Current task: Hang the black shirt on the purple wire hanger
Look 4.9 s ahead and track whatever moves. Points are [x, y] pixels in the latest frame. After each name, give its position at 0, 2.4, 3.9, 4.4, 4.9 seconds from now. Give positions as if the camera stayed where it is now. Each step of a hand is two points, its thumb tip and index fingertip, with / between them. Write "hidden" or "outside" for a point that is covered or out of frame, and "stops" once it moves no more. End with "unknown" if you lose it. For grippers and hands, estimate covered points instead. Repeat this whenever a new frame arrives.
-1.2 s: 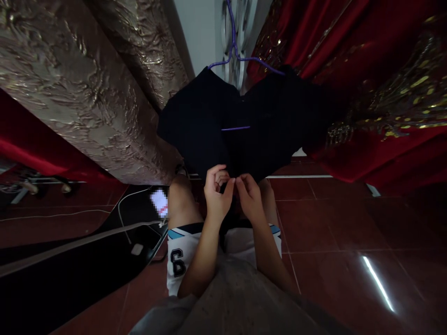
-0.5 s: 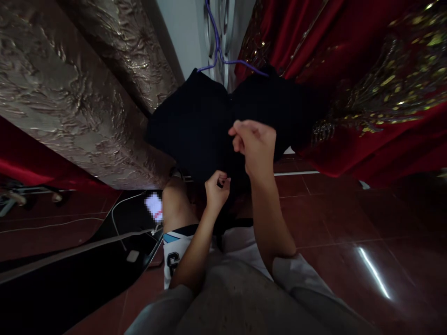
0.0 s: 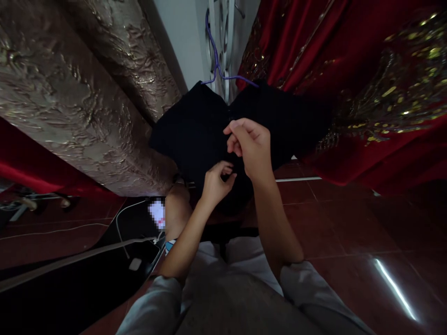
black shirt: [222, 140] [221, 185] [242, 152] [244, 146] [254, 111]
purple wire hanger: [220, 76] [220, 76] [216, 76] [221, 76] [186, 65]
left hand: [232, 173]/[233, 168] [212, 174]/[206, 185] [176, 103]/[177, 98] [172, 111]/[170, 112] [174, 109]/[173, 111]
right hand: [232, 114]/[227, 133] [222, 148]/[219, 144] [309, 107]/[302, 109] unknown

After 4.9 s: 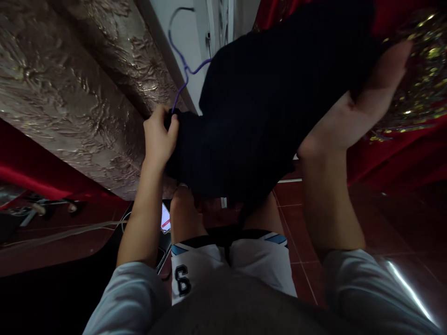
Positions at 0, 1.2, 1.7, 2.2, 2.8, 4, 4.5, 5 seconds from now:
black shirt: [255, 116] [222, 142] [225, 151] [215, 152] [228, 148] [232, 145] [243, 165] [241, 194]
purple wire hanger: [189, 74] [255, 62] [237, 71] [234, 82] stops
left hand: [178, 116]/[177, 118] [178, 158]/[186, 152] [201, 176]/[194, 163] [196, 186]/[190, 178] [231, 200]/[231, 200] unknown
right hand: [314, 72]/[263, 105] [267, 129]/[292, 88] [268, 142]/[286, 88] [234, 178]/[235, 188] [232, 192]/[231, 204] [221, 165]/[222, 174] [264, 180]/[260, 182] [240, 162]/[237, 164]

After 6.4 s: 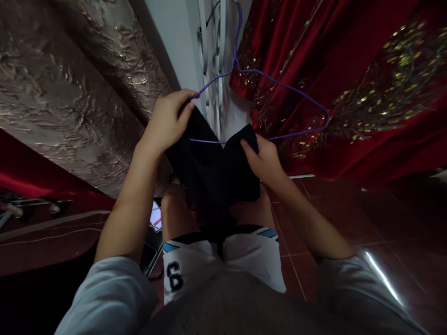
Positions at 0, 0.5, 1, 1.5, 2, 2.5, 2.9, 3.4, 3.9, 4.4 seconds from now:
black shirt: [215, 172] [248, 150] [235, 145] [236, 144] [190, 190] [219, 127] [226, 152] [221, 146] [221, 142] [225, 151]
purple wire hanger: [239, 86] [229, 67] [231, 75] [190, 65] [168, 164] [199, 30] [210, 80] stops
left hand: [199, 108]/[198, 97] [182, 97]/[179, 95] [177, 103]/[174, 100] [156, 85]/[188, 86] [159, 167]/[166, 170] [196, 159]/[206, 137] [215, 178]/[217, 174] [215, 189]/[201, 183] [222, 190]/[221, 189] [227, 148]/[226, 141]
right hand: [245, 142]/[246, 145] [311, 98]/[305, 105] unknown

